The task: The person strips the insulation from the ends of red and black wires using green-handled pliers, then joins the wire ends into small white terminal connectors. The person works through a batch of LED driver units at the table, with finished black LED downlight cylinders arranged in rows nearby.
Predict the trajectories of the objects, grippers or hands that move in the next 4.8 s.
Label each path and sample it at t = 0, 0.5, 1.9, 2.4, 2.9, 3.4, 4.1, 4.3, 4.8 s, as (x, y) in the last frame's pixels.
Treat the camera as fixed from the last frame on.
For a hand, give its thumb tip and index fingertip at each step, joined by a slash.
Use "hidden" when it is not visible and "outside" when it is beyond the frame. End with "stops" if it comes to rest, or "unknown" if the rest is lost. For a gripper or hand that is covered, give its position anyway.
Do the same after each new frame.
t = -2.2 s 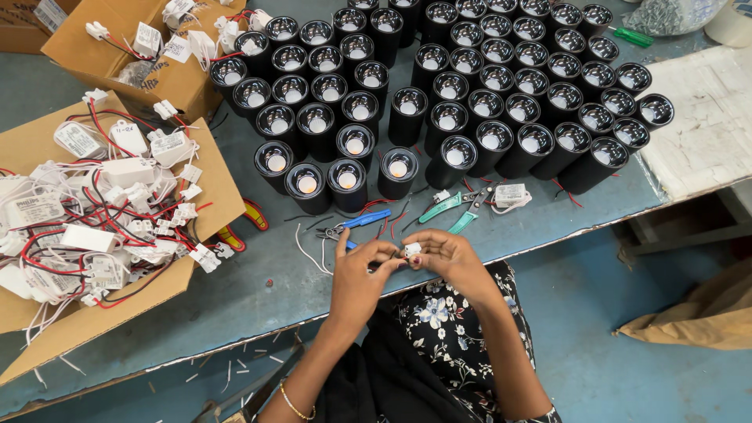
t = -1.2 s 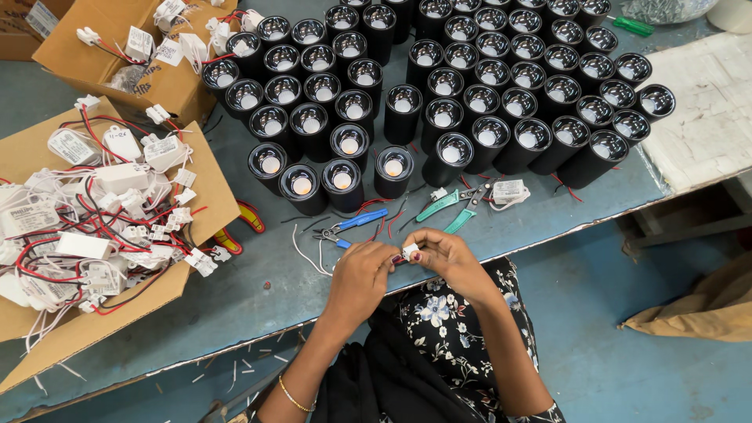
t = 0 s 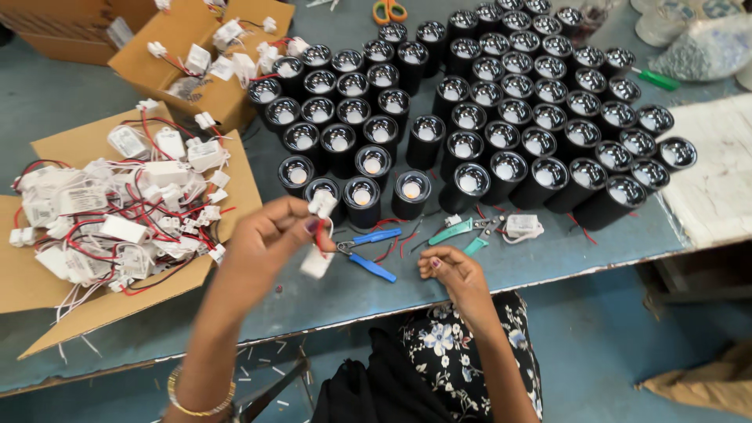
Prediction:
white LED driver with wires and connector: (318, 241) (236, 7) outside outside hidden hidden hidden hidden hidden
white LED driver with red and black wires: (523, 226) (523, 226) (523, 226) (552, 229) (466, 267) (405, 265) (330, 264) stops
small white terminal connector: (452, 220) (452, 220) (452, 220) (452, 220) (452, 220) (454, 217) (420, 234) (415, 243) (416, 236)
left hand: (311, 226)/(324, 225) outside (372, 308)/(388, 276) (379, 301)/(391, 287) (404, 265)/(414, 241) (354, 247)/(359, 218) (401, 253)/(398, 242) (394, 253)/(392, 248) (394, 252)/(391, 249)
right hand: (434, 261)/(423, 255) (439, 255)/(426, 250) (513, 241)/(521, 212) (545, 240)/(559, 214) (478, 286)/(485, 253) (446, 221)/(464, 216) (421, 248)/(420, 223) (414, 253)/(411, 236) (411, 242)/(406, 232)

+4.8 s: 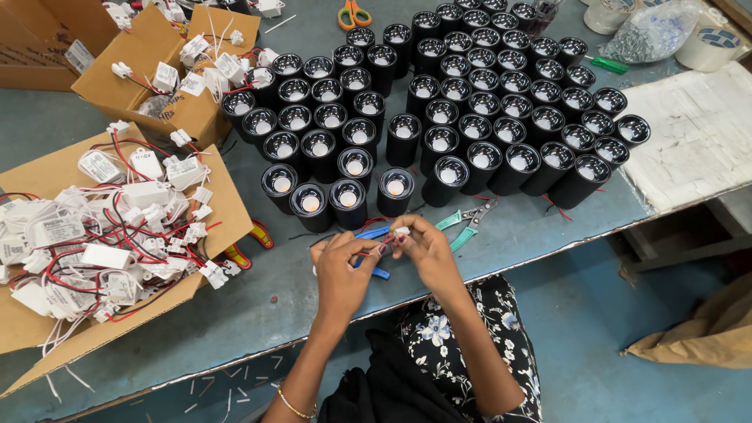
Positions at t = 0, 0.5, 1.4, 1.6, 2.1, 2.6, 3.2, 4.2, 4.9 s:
small white terminal connector: (401, 233) (407, 230) (382, 246) (378, 248) (383, 246) (380, 250) (385, 245) (386, 246) (383, 251)
left hand: (381, 251)/(378, 248) (377, 248)/(376, 243) (352, 251)/(358, 220) (354, 249)/(364, 229) (357, 249)/(361, 241) (352, 243)/(355, 243) (356, 244)/(356, 241) (358, 248)/(358, 244) (358, 250)/(361, 249)
right hand: (396, 239)/(391, 230) (402, 233)/(400, 221) (380, 258)/(369, 237) (376, 260)/(367, 236) (384, 255)/(375, 238) (379, 262)/(370, 240) (385, 253)/(378, 237) (385, 255)/(384, 240) (386, 251)/(381, 244)

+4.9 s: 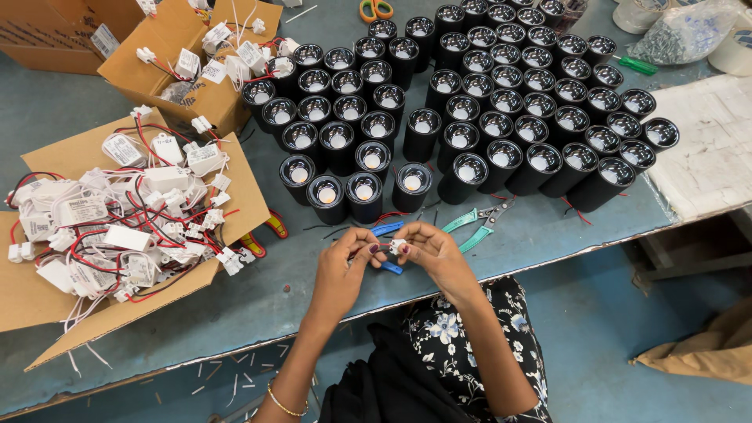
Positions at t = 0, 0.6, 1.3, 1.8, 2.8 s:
small white terminal connector: (398, 247) (401, 247) (399, 245) (400, 247) (327, 118)
left hand: (373, 245)/(376, 244) (377, 249)/(378, 248) (377, 247)/(378, 247) (378, 251)/(381, 250) (319, 133)/(325, 130)
right hand: (401, 246)/(396, 240) (400, 251)/(395, 244) (399, 249)/(394, 242) (398, 250)/(393, 245) (413, 235)/(407, 227)

